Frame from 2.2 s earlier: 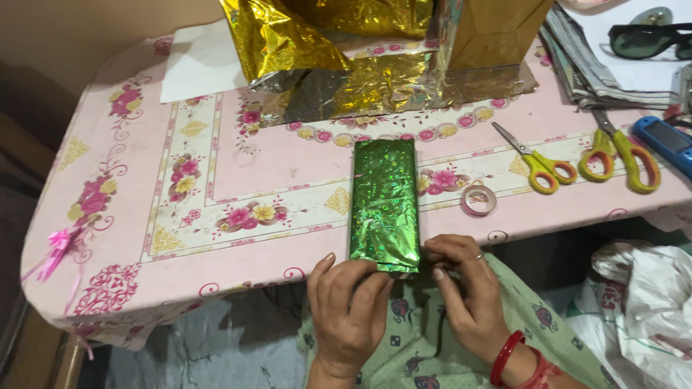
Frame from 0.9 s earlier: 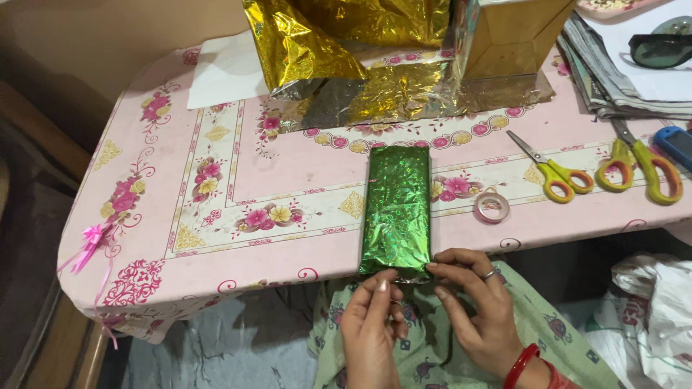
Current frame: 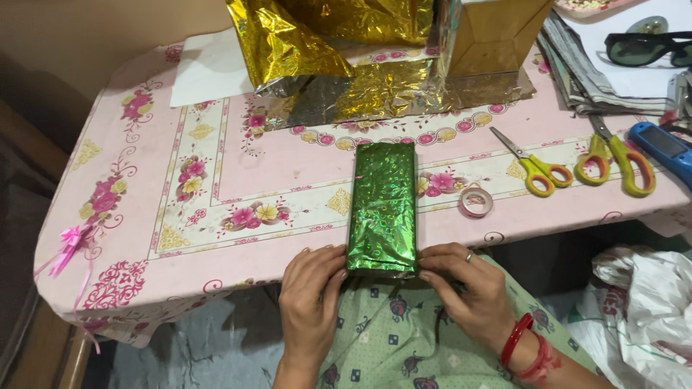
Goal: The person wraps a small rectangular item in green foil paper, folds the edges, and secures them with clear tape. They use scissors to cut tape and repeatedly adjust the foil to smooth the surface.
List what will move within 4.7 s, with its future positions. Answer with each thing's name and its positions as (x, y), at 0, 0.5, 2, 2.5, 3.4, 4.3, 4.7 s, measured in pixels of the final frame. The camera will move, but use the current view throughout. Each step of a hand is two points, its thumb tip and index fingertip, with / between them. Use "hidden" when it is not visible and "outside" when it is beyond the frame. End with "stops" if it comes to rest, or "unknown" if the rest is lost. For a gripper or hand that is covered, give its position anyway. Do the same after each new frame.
small flat package wrapped in green foil: (383, 209) (381, 208) (393, 208) (433, 219) (453, 211) (458, 208) (459, 211)
left hand: (341, 270)/(342, 259) (345, 266)/(339, 261) (344, 255)/(349, 231) (381, 204)/(380, 200) (418, 187)/(413, 178) (439, 225)/(418, 194) (435, 220)/(427, 205)
right hand: (426, 274)/(425, 263) (417, 273)/(421, 264) (434, 256)/(428, 226) (488, 185)/(475, 173) (507, 174)/(491, 179) (509, 216)/(498, 180) (507, 211)/(503, 186)

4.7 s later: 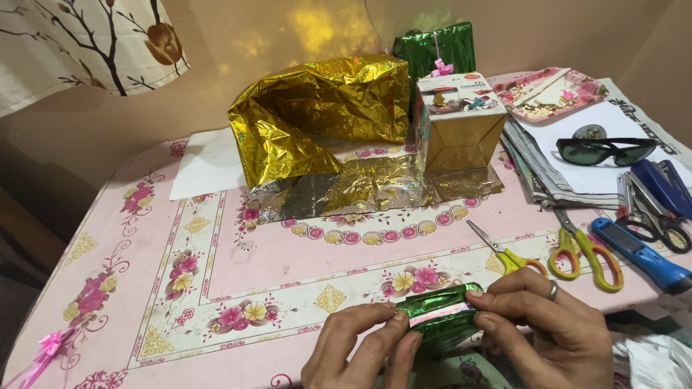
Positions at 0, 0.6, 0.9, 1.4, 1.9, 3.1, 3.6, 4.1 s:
small flat package wrapped in green foil: (438, 320) (434, 316) (436, 318) (441, 328) (453, 337) (426, 350) (424, 356) (422, 355)
left hand: (414, 333)/(404, 320) (399, 324)/(394, 318) (402, 325)/(395, 317) (410, 340)/(404, 313) (415, 355)/(412, 342) (440, 372)/(431, 386) outside outside
right hand: (482, 321)/(475, 298) (477, 314)/(473, 302) (481, 315)/(481, 302) (490, 332)/(484, 294) (512, 334)/(497, 314) (467, 373)/(464, 316) (470, 379)/(461, 321) (471, 380)/(462, 321)

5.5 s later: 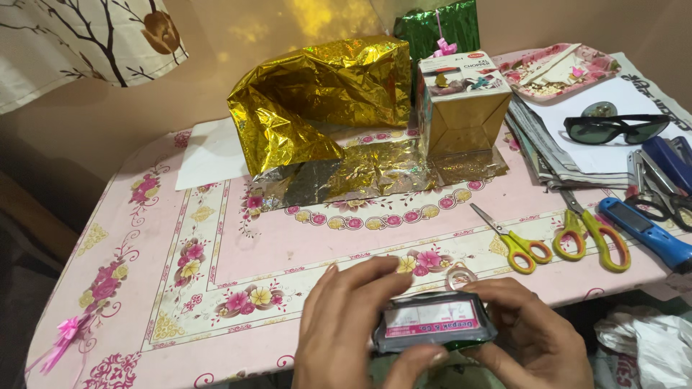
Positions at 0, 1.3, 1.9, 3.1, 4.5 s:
small flat package wrapped in green foil: (432, 326) (441, 298) (439, 306) (440, 315) (445, 315)
left hand: (436, 353)/(396, 285) (416, 321)/(393, 304) (416, 335)/(396, 314) (408, 328)/(403, 322) (412, 334)/(403, 317)
right hand: (473, 349)/(479, 293) (477, 328)/(495, 288) (478, 337)/(482, 296) (485, 326)/(487, 312) (494, 321)/(492, 310)

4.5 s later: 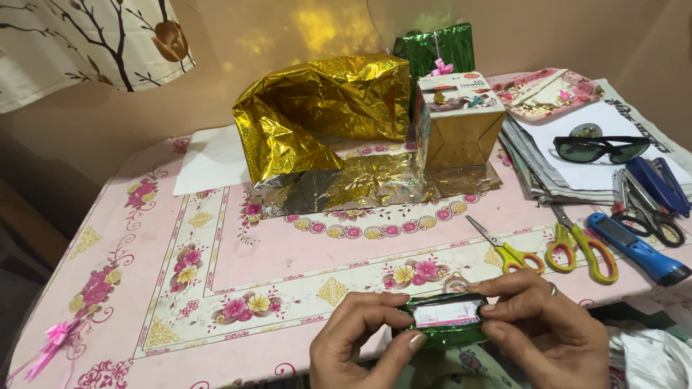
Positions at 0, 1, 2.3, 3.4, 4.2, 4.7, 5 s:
small flat package wrapped in green foil: (444, 321) (440, 328) (447, 332) (452, 346) (448, 346) (453, 345) (449, 341)
left hand: (412, 339)/(404, 323) (403, 339)/(380, 292) (408, 337)/(407, 323) (413, 352)/(411, 343) (424, 371)/(401, 329) (413, 351)/(409, 342) (408, 346)/(405, 339)
right hand: (491, 328)/(489, 317) (489, 331)/(488, 322) (492, 334)/(482, 320) (494, 348)/(490, 340) (497, 342)/(493, 334) (495, 348)/(491, 337) (499, 355)/(487, 336)

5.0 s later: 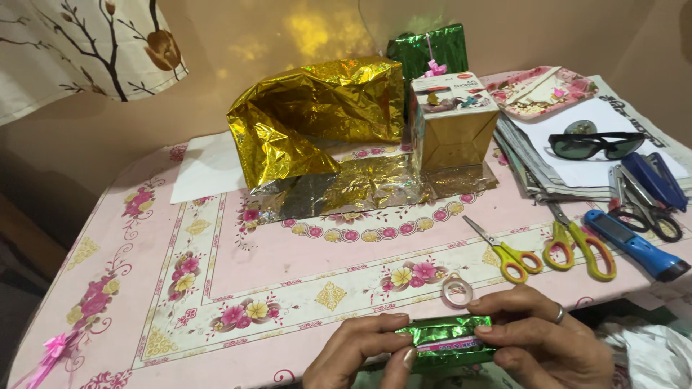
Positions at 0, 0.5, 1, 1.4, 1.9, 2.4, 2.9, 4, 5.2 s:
small flat package wrapped in green foil: (448, 341) (448, 347) (451, 345) (464, 340) (471, 337) (485, 338) (482, 343) (412, 338) (342, 296)
small roll of clear tape: (456, 292) (456, 292) (456, 292) (456, 292) (456, 292) (456, 292) (456, 292) (456, 292) (453, 367)
left hand: (407, 347)/(405, 340) (410, 353)/(402, 348) (423, 353)/(413, 340) (462, 364)/(455, 320) (476, 353)/(482, 347) (465, 357)/(477, 343) (465, 356)/(473, 341) (390, 340)/(392, 321) outside
right hand: (498, 354)/(486, 335) (500, 364)/(487, 338) (495, 344)/(488, 336) (496, 344)/(489, 333) (498, 343)/(491, 332) (536, 333)/(516, 307) (490, 371)/(496, 317) (523, 328)/(527, 290) outside/(464, 333)

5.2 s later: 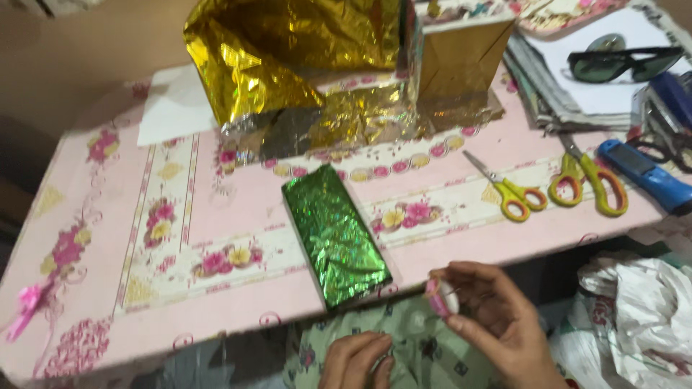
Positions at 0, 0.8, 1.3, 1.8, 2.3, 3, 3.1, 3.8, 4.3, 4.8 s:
small roll of clear tape: (441, 298) (393, 360) (400, 362) (398, 364) (398, 368) (398, 370) (399, 368) (395, 372) (417, 356) (430, 354)
left hand: (387, 345)/(382, 325) (377, 360)/(373, 347) (353, 358)/(361, 353) (381, 376)/(372, 338) (376, 375)/(375, 363) (376, 371)/(376, 366) (376, 372)/(376, 367) (374, 367)/(374, 366) (381, 372)/(380, 372) (372, 371)/(371, 369)
right hand: (452, 319)/(453, 265) (411, 381)/(402, 321) (413, 381)/(404, 324) (409, 383)/(402, 328) (408, 386)/(401, 334) (406, 388)/(399, 333) (408, 386)/(402, 331) outside/(391, 330) (409, 376)/(400, 328) (406, 366)/(423, 330)

